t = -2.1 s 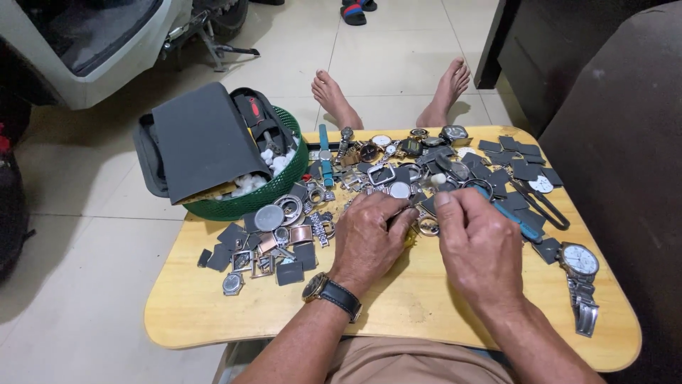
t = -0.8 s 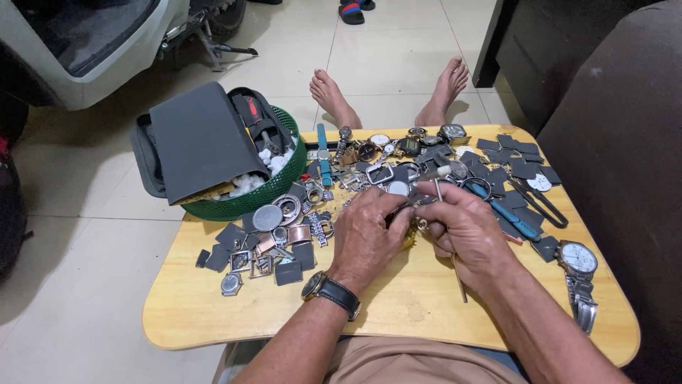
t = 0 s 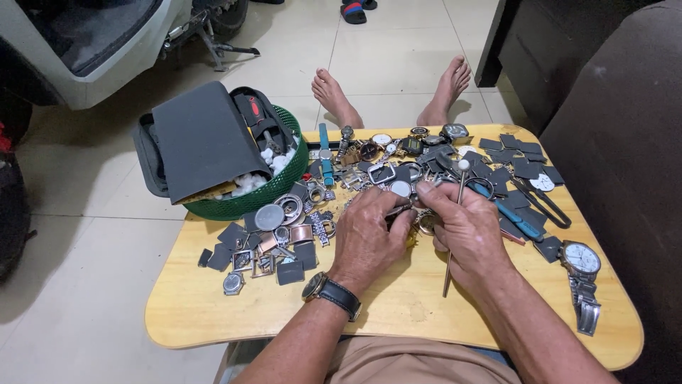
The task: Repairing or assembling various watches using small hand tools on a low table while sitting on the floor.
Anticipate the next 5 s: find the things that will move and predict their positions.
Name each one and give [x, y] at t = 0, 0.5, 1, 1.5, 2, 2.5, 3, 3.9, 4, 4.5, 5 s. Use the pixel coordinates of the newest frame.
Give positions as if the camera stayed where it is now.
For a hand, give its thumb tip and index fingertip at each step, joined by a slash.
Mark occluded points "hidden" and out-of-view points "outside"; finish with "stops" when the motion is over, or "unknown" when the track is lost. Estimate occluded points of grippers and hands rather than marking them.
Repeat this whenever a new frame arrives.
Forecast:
small watchmaker's hammer: [459, 199] [463, 203] [462, 205] [462, 205] [443, 204] [441, 207] [446, 188] [439, 215] [438, 214] [452, 202] [469, 204]
metal link bracelet watch: [408, 211] [409, 212] [409, 213] [408, 214] [399, 214] [396, 215] [406, 211] [394, 214] [393, 214] [406, 212] [412, 209]
small steel pin punch: [429, 187] [431, 189] [429, 190] [429, 191] [418, 194] [414, 194] [414, 200] [408, 191] [407, 189] [420, 193] [438, 184]
left hand: [406, 212]/[407, 204] [408, 215]/[409, 207] [410, 215]/[408, 207] [410, 216]/[409, 208] [407, 214]/[408, 212] [404, 215]/[405, 216] [409, 212]/[410, 206] [417, 202]/[410, 207] [415, 199]/[410, 203] [413, 211]/[410, 209] [400, 206]/[407, 200]
right hand: [424, 188]/[425, 195] [432, 190]/[430, 197] [431, 191]/[430, 197] [428, 194]/[428, 195] [414, 197]/[418, 203] [408, 198]/[411, 202] [445, 197]/[435, 209] [418, 221]/[416, 209] [415, 219]/[415, 210] [418, 206]/[419, 184] [434, 191]/[432, 204]

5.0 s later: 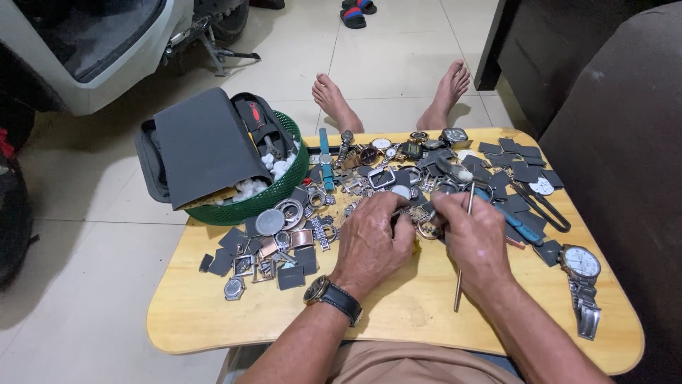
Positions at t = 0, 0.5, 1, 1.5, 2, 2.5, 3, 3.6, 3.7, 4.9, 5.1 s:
small watchmaker's hammer: [469, 209] [451, 216] [446, 220] [457, 213] [465, 206] [456, 212] [464, 210] [465, 208] [463, 208] [459, 209] [457, 210]
small steel pin punch: [438, 189] [429, 199] [420, 209] [436, 199] [444, 198] [436, 198] [443, 196] [442, 194] [440, 194] [436, 197] [434, 198]
left hand: [401, 211]/[407, 205] [396, 203]/[403, 195] [381, 188]/[385, 173] [394, 205]/[399, 177] [401, 211]/[417, 190] [405, 211]/[408, 210] [400, 219]/[405, 213] [404, 223]/[408, 215] stops
right hand: [434, 195]/[432, 208] [416, 212]/[417, 208] [412, 221]/[413, 214] [421, 206]/[421, 204] [435, 209]/[430, 199] [427, 210]/[420, 204] [434, 197]/[427, 196] [435, 195]/[434, 201] [433, 195]/[433, 202] [425, 195]/[429, 197] [421, 196]/[427, 199]

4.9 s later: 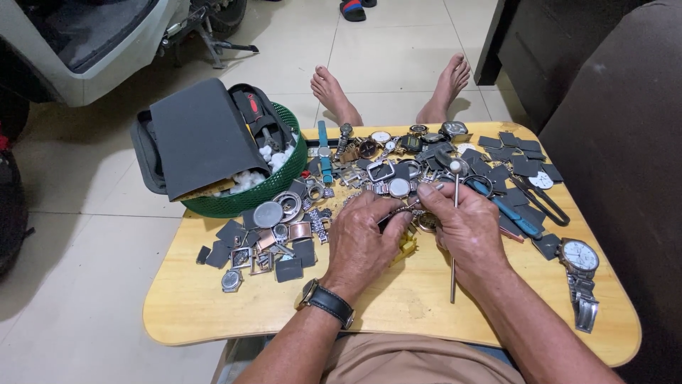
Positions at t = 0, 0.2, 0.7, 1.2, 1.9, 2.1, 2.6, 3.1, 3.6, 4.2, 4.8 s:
small watchmaker's hammer: [456, 202] [454, 203] [428, 203] [429, 201] [448, 197] [450, 193] [459, 183] [455, 174] [450, 176] [448, 182] [435, 215]
metal link bracelet watch: [405, 211] [404, 211] [391, 219] [390, 217] [406, 213] [405, 212] [404, 213] [404, 211] [404, 211] [404, 213] [391, 213]
small steel pin punch: [433, 189] [431, 190] [411, 196] [408, 195] [415, 201] [414, 201] [412, 201] [411, 200] [411, 201] [412, 202] [408, 192]
left hand: [402, 217]/[403, 208] [402, 216]/[403, 208] [400, 215]/[403, 212] [396, 215]/[400, 214] [405, 216]/[404, 215] [406, 218]/[402, 215] [406, 217]/[402, 215] [404, 214]/[404, 209] [406, 212]/[405, 207] [406, 218]/[402, 214] [409, 204]/[408, 201]
right hand: [422, 188]/[426, 190] [418, 188]/[424, 192] [402, 199]/[410, 204] [404, 197]/[409, 211] [446, 211]/[438, 200] [448, 200]/[436, 209] [458, 189]/[447, 196] [461, 173]/[448, 191] [454, 177]/[443, 200] [449, 186]/[432, 206] [409, 225]/[410, 213]

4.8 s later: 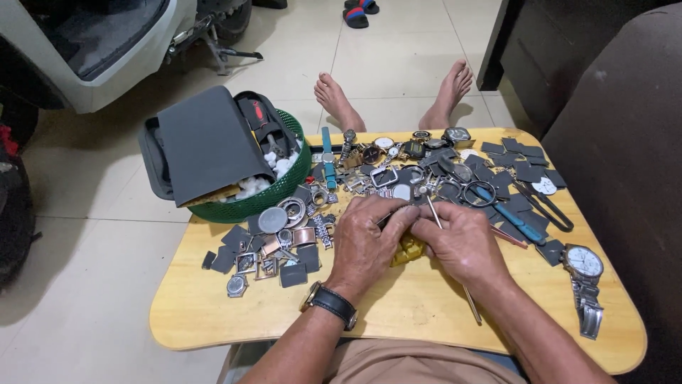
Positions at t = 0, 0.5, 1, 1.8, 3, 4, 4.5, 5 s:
small watchmaker's hammer: [438, 221] [437, 223] [454, 210] [449, 209] [445, 221] [447, 222] [476, 212] [465, 216]
metal link bracelet watch: [394, 219] [407, 216] [410, 216] [402, 218] [414, 211] [404, 207] [415, 217] [413, 223]
yellow watch band holder block: [407, 250] [407, 250] [407, 250] [407, 250] [407, 250] [407, 250] [402, 275] [404, 275]
small steel pin punch: [411, 197] [406, 195] [422, 197] [425, 197] [420, 211] [428, 210] [448, 196] [440, 204]
left hand: [413, 209]/[411, 207] [407, 207]/[410, 210] [414, 213]/[415, 208] [411, 220]/[412, 221] [403, 201]/[410, 213] [405, 210]/[408, 211] [405, 217]/[409, 210] [406, 229]/[411, 220]
right hand: [412, 230]/[413, 219] [415, 233]/[413, 225] [424, 210]/[430, 194] [414, 207]/[417, 212] [413, 226]/[414, 219] [419, 226]/[419, 222] [439, 199]/[448, 186] [435, 201]/[445, 195]

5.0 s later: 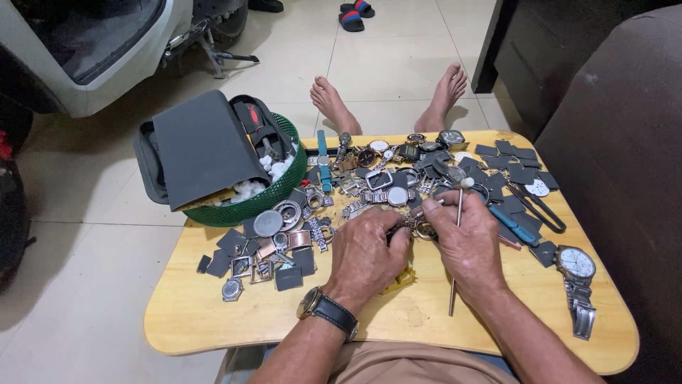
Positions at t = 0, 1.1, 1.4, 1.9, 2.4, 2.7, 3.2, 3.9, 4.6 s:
small watchmaker's hammer: [459, 217] [447, 212] [433, 211] [427, 216] [445, 213] [445, 208] [454, 217] [438, 210] [431, 212]
small steel pin punch: [435, 205] [428, 205] [418, 203] [414, 204] [413, 214] stops
left hand: [401, 230]/[406, 221] [401, 234]/[406, 229] [402, 233]/[407, 229] [407, 233]/[405, 238] [402, 232]/[405, 230] [403, 231]/[404, 228] [400, 224]/[401, 216] [403, 228]/[404, 226] [402, 228]/[404, 224]
right hand: [430, 202]/[439, 196] [422, 207]/[433, 197] [414, 209]/[423, 199] [410, 212]/[419, 210] [435, 215]/[422, 222] [445, 213]/[432, 221] [454, 221]/[440, 225] [435, 220]/[434, 207] [438, 225]/[433, 214]

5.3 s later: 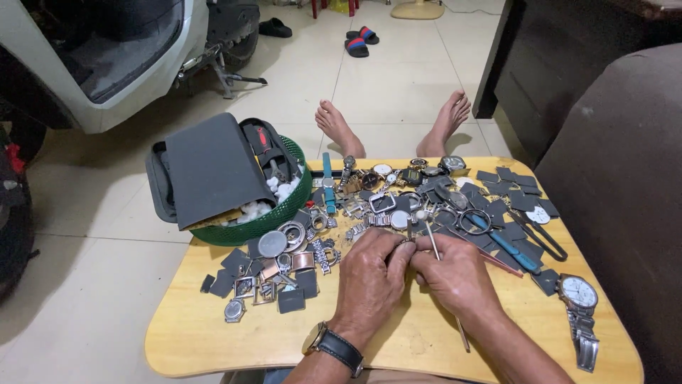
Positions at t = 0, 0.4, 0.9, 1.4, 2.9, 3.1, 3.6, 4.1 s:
small watchmaker's hammer: [435, 247] [435, 246] [441, 244] [461, 238] stops
small steel pin punch: [409, 230] [406, 231] [412, 232] [437, 223] [436, 230] stops
right hand: [413, 264]/[404, 256] [406, 263]/[410, 264] [417, 253]/[413, 231] [426, 238]/[423, 225] [432, 237]/[432, 240] stops

